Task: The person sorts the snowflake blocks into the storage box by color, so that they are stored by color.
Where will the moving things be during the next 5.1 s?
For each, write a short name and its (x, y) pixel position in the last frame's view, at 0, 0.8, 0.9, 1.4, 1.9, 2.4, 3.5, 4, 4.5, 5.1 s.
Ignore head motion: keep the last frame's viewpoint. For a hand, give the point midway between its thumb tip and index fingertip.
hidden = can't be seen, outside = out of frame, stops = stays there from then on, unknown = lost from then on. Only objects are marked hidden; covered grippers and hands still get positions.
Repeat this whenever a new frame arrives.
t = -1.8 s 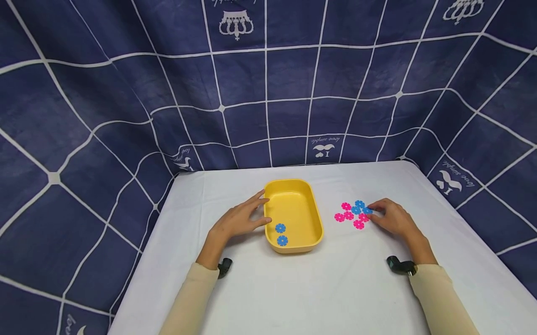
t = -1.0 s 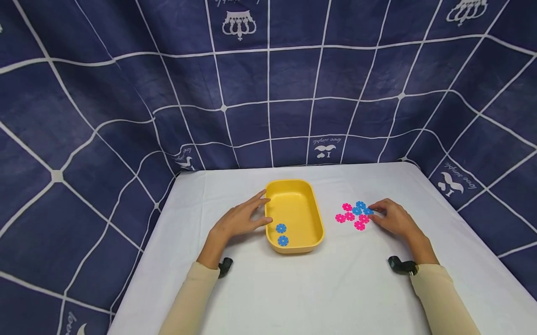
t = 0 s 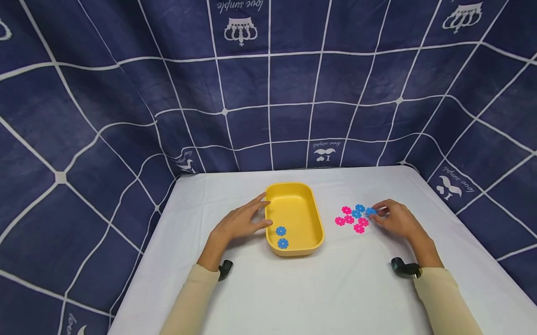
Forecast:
blue snowflake block: (371, 211) (367, 209) (364, 209) (349, 207) (333, 202) (318, 201) (283, 208) (281, 211) (279, 216) (280, 217)
right hand: (373, 215) (369, 213) (366, 213) (350, 212) (334, 206) (318, 204) (283, 212) (280, 214) (278, 218) (278, 220)

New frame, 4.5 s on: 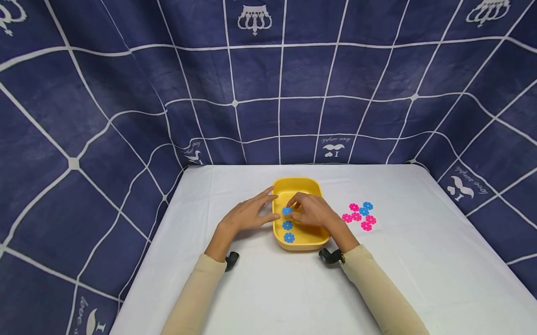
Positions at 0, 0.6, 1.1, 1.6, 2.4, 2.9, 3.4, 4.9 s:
right hand: (286, 213) (286, 215) (285, 218) (286, 219) (285, 221) (284, 217) (285, 211) (293, 198)

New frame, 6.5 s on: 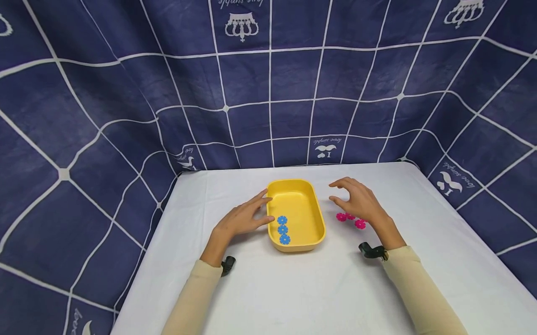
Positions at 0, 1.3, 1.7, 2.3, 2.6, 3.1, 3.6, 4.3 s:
right hand: (329, 193) (363, 194) (362, 200) (358, 207) (357, 209) stops

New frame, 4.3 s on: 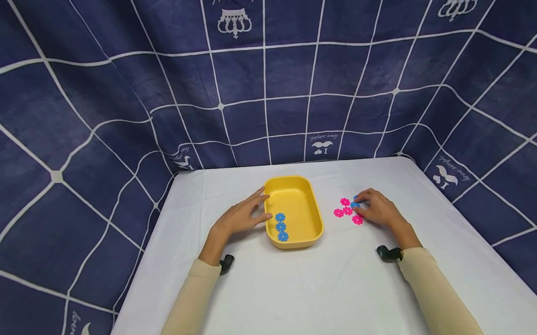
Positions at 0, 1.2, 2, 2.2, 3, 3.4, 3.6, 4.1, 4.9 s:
blue snowflake block: (355, 205) (357, 197) (356, 191) (355, 191) (332, 192) (322, 191) (316, 194) (305, 199) (291, 204)
right hand: (354, 208) (357, 200) (356, 192) (356, 193) (332, 194) (320, 194) (314, 196) (303, 201) (288, 207)

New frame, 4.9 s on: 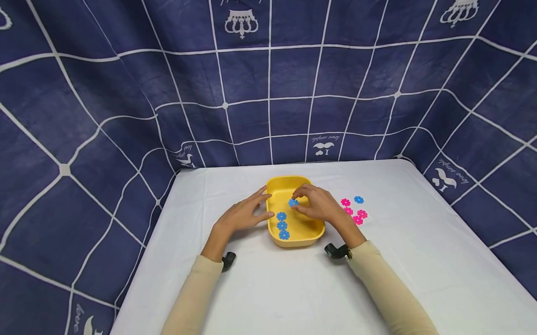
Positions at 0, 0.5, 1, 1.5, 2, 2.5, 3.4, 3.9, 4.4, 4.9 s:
blue snowflake block: (294, 203) (284, 206) (281, 209) stops
right hand: (291, 206) (282, 209) (278, 211) (277, 210) (278, 210) (277, 208) (276, 209) (277, 203) (279, 196) (284, 195)

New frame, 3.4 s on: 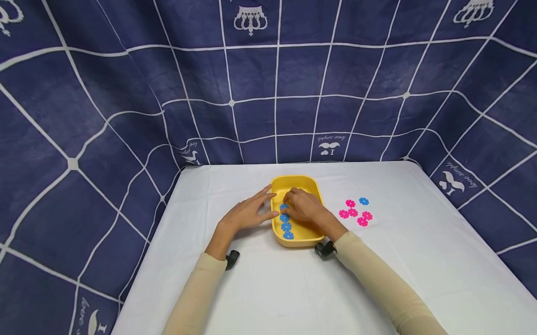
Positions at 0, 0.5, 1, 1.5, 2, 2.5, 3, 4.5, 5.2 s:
right hand: (280, 208) (282, 202) (285, 196) (289, 195) (300, 194) (314, 192) (330, 191) (364, 191) (367, 193)

